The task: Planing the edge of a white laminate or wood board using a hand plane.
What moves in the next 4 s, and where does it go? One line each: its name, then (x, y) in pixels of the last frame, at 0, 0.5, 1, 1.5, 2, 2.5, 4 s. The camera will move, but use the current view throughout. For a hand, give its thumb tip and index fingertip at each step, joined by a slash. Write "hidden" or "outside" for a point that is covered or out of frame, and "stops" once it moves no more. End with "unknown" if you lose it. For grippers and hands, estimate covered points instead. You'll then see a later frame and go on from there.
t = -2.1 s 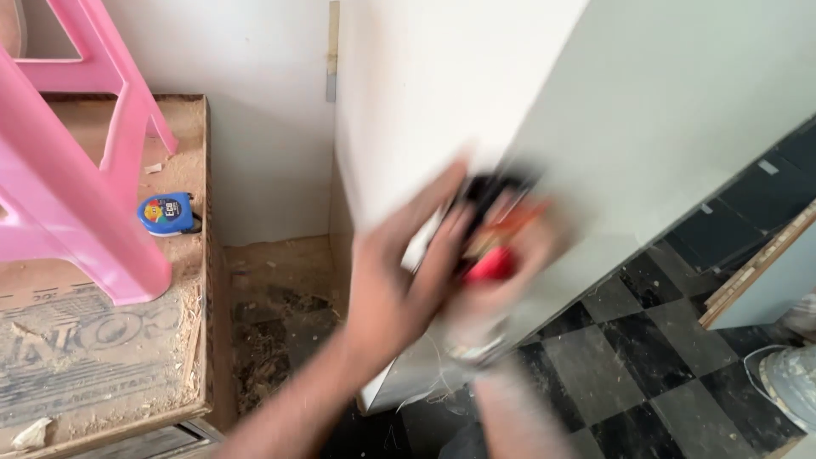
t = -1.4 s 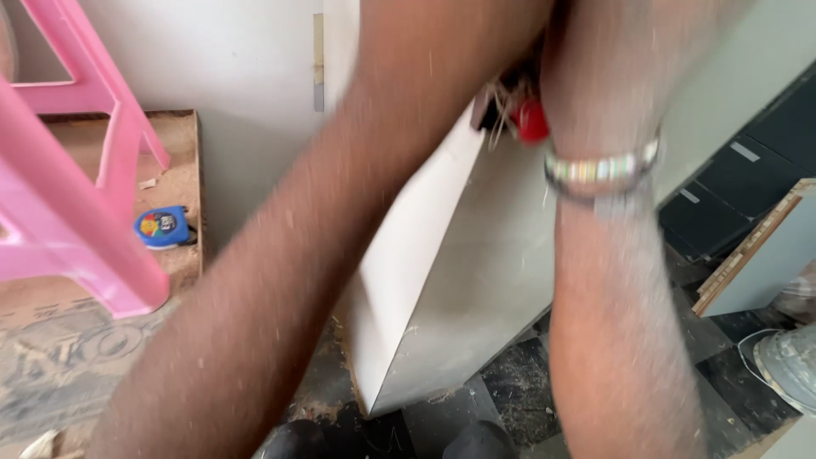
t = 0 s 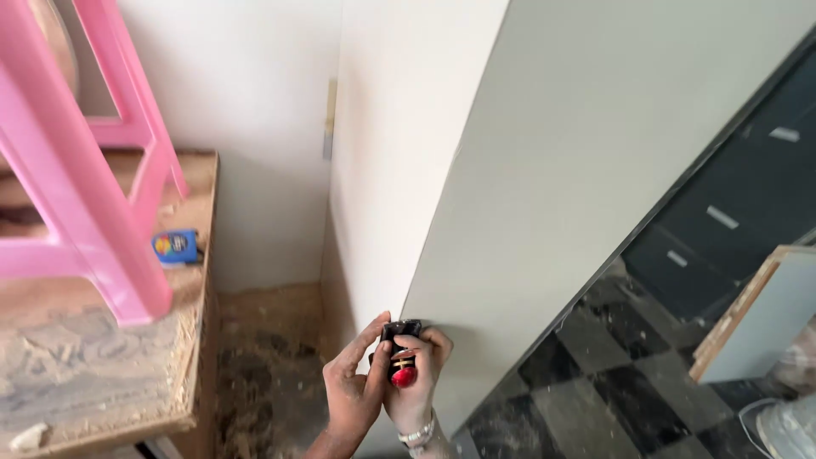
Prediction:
hand plane with red handles: (402, 351) outside outside (434, 185) (475, 91) outside outside
right hand: (381, 344)/(402, 333) outside outside (406, 175)/(466, 154) (441, 64)/(510, 32) outside outside

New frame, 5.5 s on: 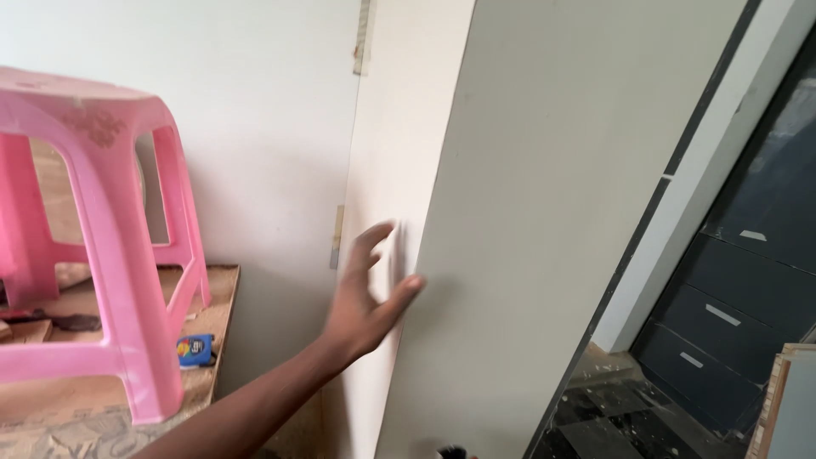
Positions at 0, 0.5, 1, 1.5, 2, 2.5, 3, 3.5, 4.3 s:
left hand: (421, 281)/(385, 227) (398, 252)/(379, 205) (428, 258)/(402, 218) (427, 370)/(401, 313) (382, 398)/(361, 352) outside/(356, 421) outside outside outside

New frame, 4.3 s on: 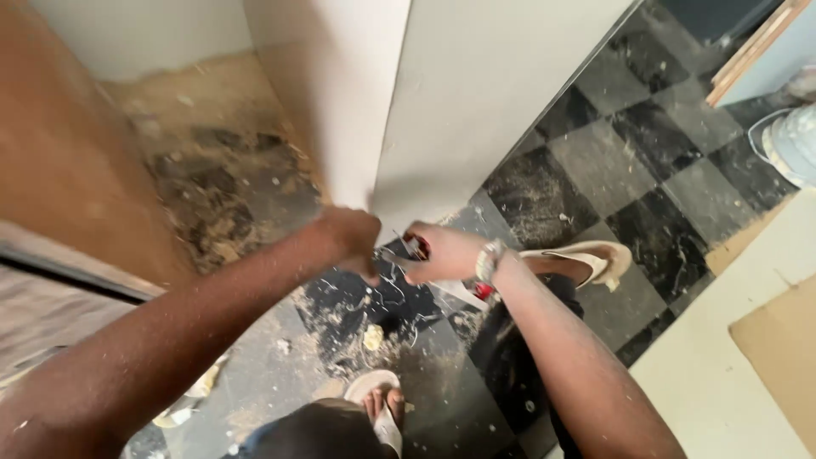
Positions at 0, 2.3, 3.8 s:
hand plane with red handles: (433, 270) (364, 268) (367, 270)
left hand: (373, 290)/(364, 241) (333, 284)/(328, 283) (333, 275)/(339, 242)
right hand: (407, 285)/(405, 244) (389, 291)/(386, 290) (411, 288)/(414, 286)

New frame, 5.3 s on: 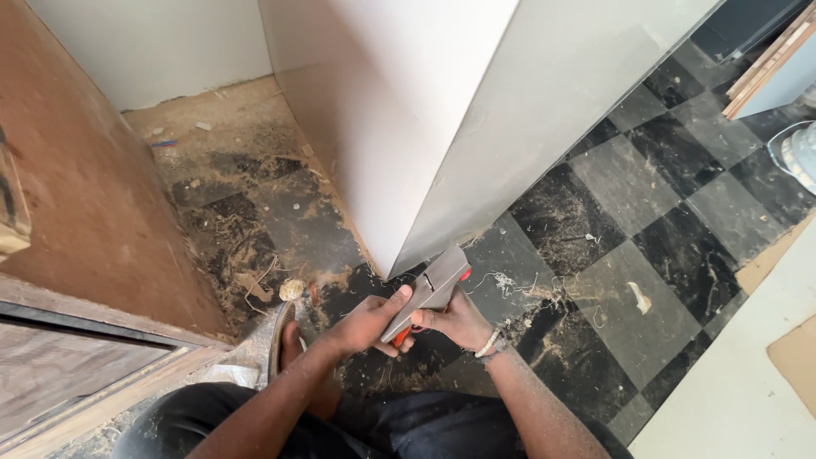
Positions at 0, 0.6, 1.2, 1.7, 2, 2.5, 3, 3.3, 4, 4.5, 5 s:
hand plane with red handles: (427, 293) (417, 245) (419, 250) (415, 253) (413, 251) (426, 257) (485, 133) (562, 0) (438, 210) (501, 75) hidden
left hand: (402, 284)/(412, 330) (423, 246)/(381, 196) (414, 234)/(378, 191) (408, 240)/(395, 224) (407, 236)/(396, 232) (417, 233)/(383, 187) (480, 82)/(447, 7) outside (429, 181)/(408, 136) outside unknown
right hand: (415, 318)/(412, 293) (414, 251)/(423, 241) (406, 254)/(422, 246) (401, 255)/(417, 245) (400, 258)/(423, 247) (412, 262)/(429, 256) (460, 154)/(489, 154) (496, 45)/(555, 34) (428, 189)/(443, 188) (458, 120)/(501, 96) unknown

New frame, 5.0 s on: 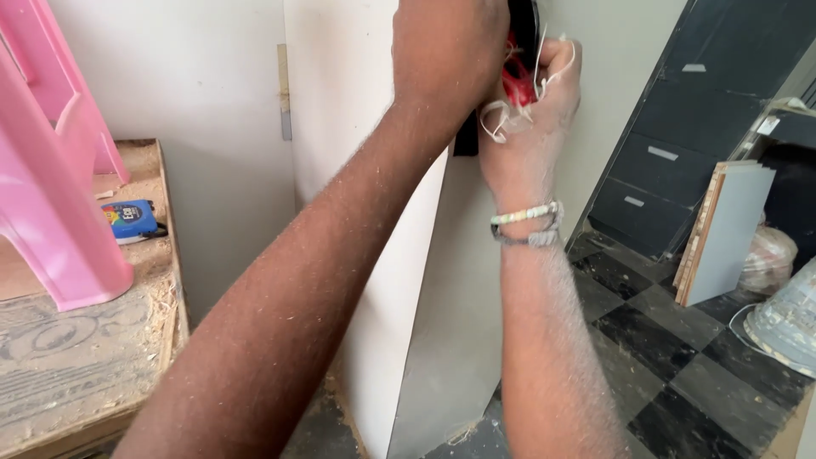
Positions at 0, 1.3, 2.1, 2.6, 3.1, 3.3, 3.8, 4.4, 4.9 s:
hand plane with red handles: (513, 64) (469, 195) (404, 453) (429, 338) (457, 208) (426, 347) (412, 416) (494, 56) (399, 409)
left hand: outside/(477, 16) (449, 152)/(436, 117) (407, 440)/(385, 409) (410, 318)/(403, 285) (437, 171)/(425, 146) (406, 326)/(393, 292) (393, 385)/(387, 358) outside (392, 398)/(381, 377)
right hand: (487, 82)/(524, 67) (470, 219)/(473, 201) (398, 430)/(408, 422) (429, 348)/(438, 349) (430, 258)/(470, 231) (431, 368)/(435, 349) (427, 413)/(423, 402) (480, 111)/(496, 70) (423, 325)/(433, 304)

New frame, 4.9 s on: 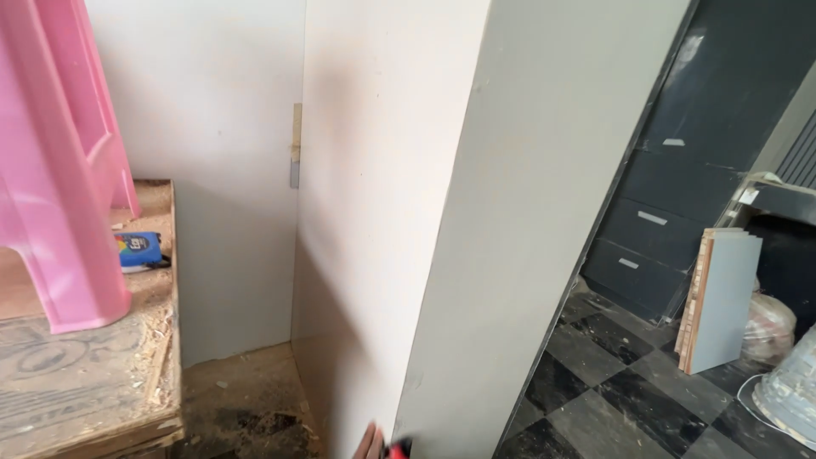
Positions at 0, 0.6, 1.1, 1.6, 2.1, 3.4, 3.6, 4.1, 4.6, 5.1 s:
hand plane with red handles: (398, 450) (471, 242) (553, 263) (478, 449) outside outside outside outside outside outside
left hand: (391, 437)/(381, 414) (457, 198)/(439, 170) (478, 226)/(438, 175) (394, 440)/(370, 395) outside/(366, 444) outside outside outside outside outside
right hand: (426, 365)/(438, 344) (471, 272)/(489, 244) (539, 294)/(541, 278) unknown

